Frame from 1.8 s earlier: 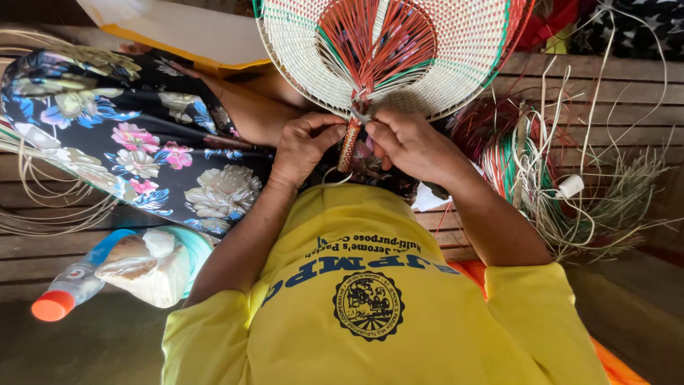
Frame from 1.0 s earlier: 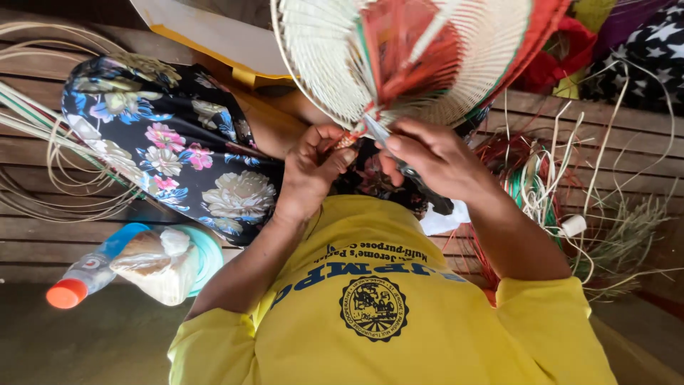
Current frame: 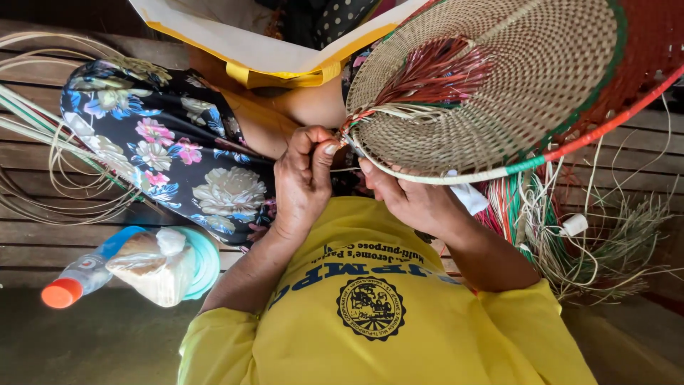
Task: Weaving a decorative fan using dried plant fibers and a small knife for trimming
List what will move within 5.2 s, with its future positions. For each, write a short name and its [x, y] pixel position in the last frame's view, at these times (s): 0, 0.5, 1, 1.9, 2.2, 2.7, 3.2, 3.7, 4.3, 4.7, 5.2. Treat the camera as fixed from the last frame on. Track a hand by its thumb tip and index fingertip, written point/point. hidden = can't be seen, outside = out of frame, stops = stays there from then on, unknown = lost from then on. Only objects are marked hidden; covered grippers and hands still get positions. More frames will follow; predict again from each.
round woven fan: [486, 86] [486, 87] [485, 96] [465, 80] [333, 8] outside outside outside outside [292, 144] [308, 171]
small black-handled knife: [358, 152] [349, 148] [352, 150] [365, 139] [370, 135] [426, 131] [415, 125] [449, 127] [458, 202] [445, 206] [445, 206]
left hand: [331, 141]/[330, 141] [330, 146]/[329, 146] [336, 150]/[335, 149] [307, 116]/[317, 116] [300, 75]/[292, 67] [252, 41]/[286, 47] outside unknown
right hand: [362, 159]/[367, 184] [348, 155]/[362, 184] [353, 162]/[367, 145] [355, 153]/[357, 137] [379, 152]/[370, 136] [421, 120]/[403, 121] [414, 121]/[412, 143] [454, 85]/[428, 91] [466, 156]/[462, 165] [442, 167]/[441, 162] [466, 185]/[453, 160]

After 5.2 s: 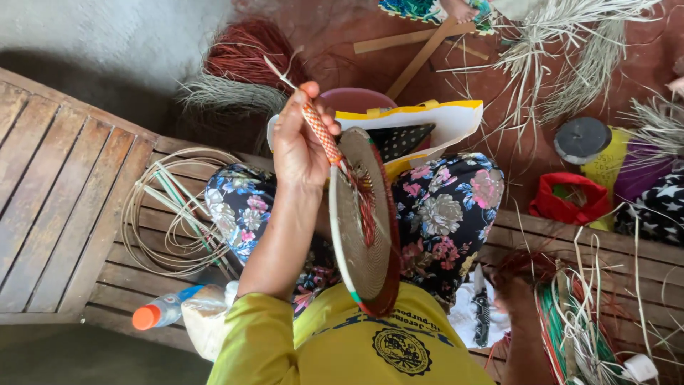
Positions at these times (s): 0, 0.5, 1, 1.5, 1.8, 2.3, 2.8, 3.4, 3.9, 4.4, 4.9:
round woven fan: [366, 219] [363, 213] [417, 201] [399, 234] [380, 198] [381, 182] [417, 188] [426, 199] [429, 200] [423, 190] [413, 200]
thin wooden weaving stick: hidden hidden [496, 98] [319, 164] hidden hidden hidden hidden hidden [354, 111] [348, 113]
left hand: [301, 95]/[315, 88] [285, 151]/[302, 129] [292, 135]/[298, 119] [294, 173]/[301, 154] [295, 143]/[304, 127] [305, 123]/[316, 112] [337, 125]/[342, 111] [344, 129]/[346, 108] [344, 125]/[345, 106] [334, 109]/[345, 107] [327, 115]/[340, 112]
right hand: [503, 302]/[489, 276] [511, 195]/[499, 202] [501, 110]/[499, 94] [330, 165]/[321, 157] [324, 140]/[308, 132] [332, 126]/[316, 114] [360, 123]/[341, 103] [363, 132]/[351, 111] [363, 123]/[347, 100] [362, 120]/[356, 111] [354, 118]/[354, 117]

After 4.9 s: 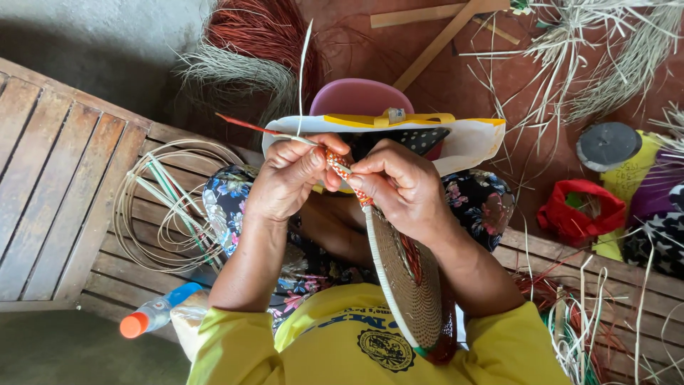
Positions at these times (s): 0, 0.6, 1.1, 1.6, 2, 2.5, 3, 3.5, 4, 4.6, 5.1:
left hand: [323, 155]/[339, 149] [329, 145]/[344, 142] [326, 147]/[340, 145] [330, 150]/[345, 147] [323, 146]/[344, 147] [325, 149]/[344, 149] [335, 164]/[345, 143] [338, 168]/[347, 148] [338, 155]/[345, 132] [320, 148]/[312, 137] [314, 150]/[296, 145]
right hand: [352, 176]/[352, 175] [355, 175]/[343, 160] [358, 178]/[342, 161] [361, 178]/[345, 161] [365, 185]/[345, 165] [358, 181]/[345, 165] [359, 180]/[345, 163] [363, 182]/[357, 173] [353, 169]/[352, 152] [351, 180]/[344, 173] [345, 187]/[339, 181]

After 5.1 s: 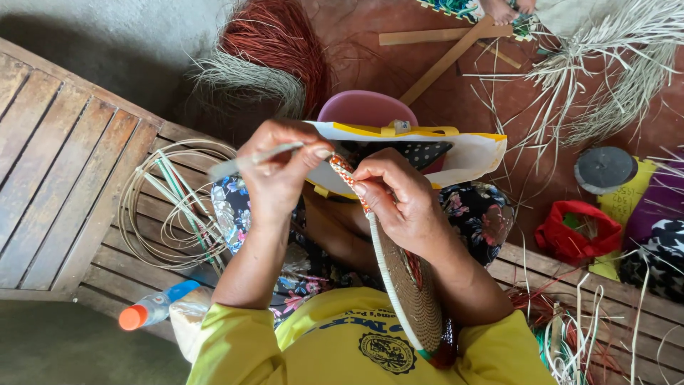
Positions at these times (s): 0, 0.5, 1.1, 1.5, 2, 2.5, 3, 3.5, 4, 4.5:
round woven fan: [411, 278] [413, 284] [408, 281] [406, 277] [410, 247] [395, 234] [434, 251] [416, 250] [417, 265] [424, 277]
small black-handled knife: hidden hidden hidden hidden hidden [476, 334] [501, 335] [481, 251] [407, 197] [412, 195]
thin wooden weaving stick: hidden hidden [374, 200] [369, 194] [353, 187] [349, 180] [419, 199] [402, 190] hidden hidden
left hand: [330, 147]/[313, 142] [341, 168]/[340, 183] [321, 190]/[325, 179] [319, 179]/[320, 168] [296, 192]/[293, 182] [306, 163]/[318, 147] [378, 181]/[383, 169] [364, 174]/[362, 160] stops
right hand: [357, 184]/[352, 177] [347, 223]/[342, 203] [343, 201]/[336, 194] [346, 198]/[335, 195] [446, 185]/[448, 151] [475, 326]/[481, 333] [490, 341]/[501, 335] [481, 244]/[473, 235] [415, 197]/[404, 195] [397, 199]/[405, 189]

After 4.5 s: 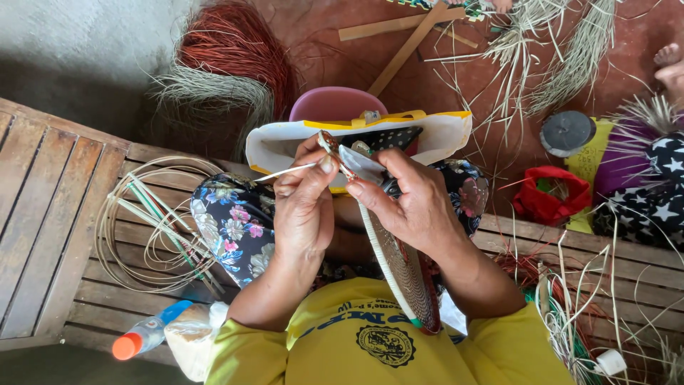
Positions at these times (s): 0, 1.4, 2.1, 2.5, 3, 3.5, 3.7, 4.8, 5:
round woven fan: [401, 257] [384, 231] [392, 224] [390, 246] [389, 253] [387, 255] [383, 254] [374, 253] [374, 254]
small black-handled knife: [376, 176] [461, 168] [456, 332] hidden hidden hidden hidden hidden hidden
thin wooden weaving stick: hidden [352, 178] [359, 177] [334, 167] [326, 168] hidden hidden [302, 165] [302, 165]
left hand: [332, 164]/[328, 150] [311, 154]/[320, 155] [318, 163]/[320, 155] [311, 166]/[314, 164] [302, 168]/[293, 163] [319, 186]/[308, 176] [276, 169]/[276, 162] [258, 165]/[253, 163] [255, 165]/[253, 162]
right hand: [362, 184]/[370, 172] [456, 172]/[453, 166] [479, 270]/[485, 278] [341, 179]/[339, 155] [342, 179]/[331, 172] [320, 188]/[318, 184] [318, 183]/[317, 169] [307, 183]/[309, 174] [309, 184]/[309, 174]

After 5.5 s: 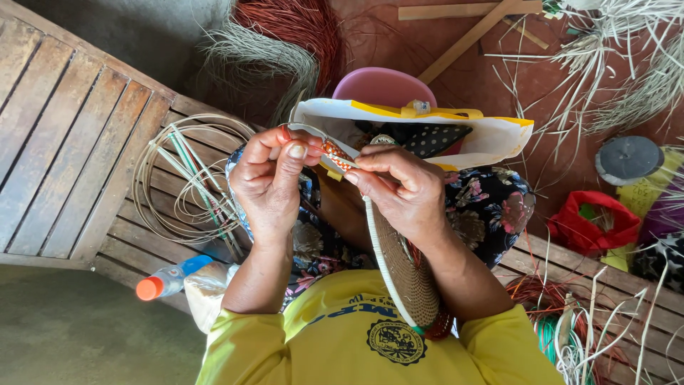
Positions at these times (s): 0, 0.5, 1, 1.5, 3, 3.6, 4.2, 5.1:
round woven fan: [406, 259] [406, 257] [405, 256] [407, 259] [405, 251] [403, 251] [401, 249] [397, 245]
thin wooden weaving stick: [349, 152] [350, 152] [364, 167] [360, 168] [366, 183] [365, 183] [365, 186] [359, 185]
left hand: [300, 143]/[297, 141] [301, 144]/[299, 140] [308, 147]/[305, 142] [328, 158]/[320, 154] [317, 156]/[320, 148] [315, 161]/[313, 149] [313, 170]/[307, 159] [304, 158]/[304, 151]
right hand: [353, 171]/[357, 162] [354, 172]/[359, 162] [350, 174]/[354, 158] [341, 174]/[346, 164] [355, 180]/[358, 186] [357, 181]/[358, 189] [356, 185]/[360, 193] [350, 182]/[350, 189]

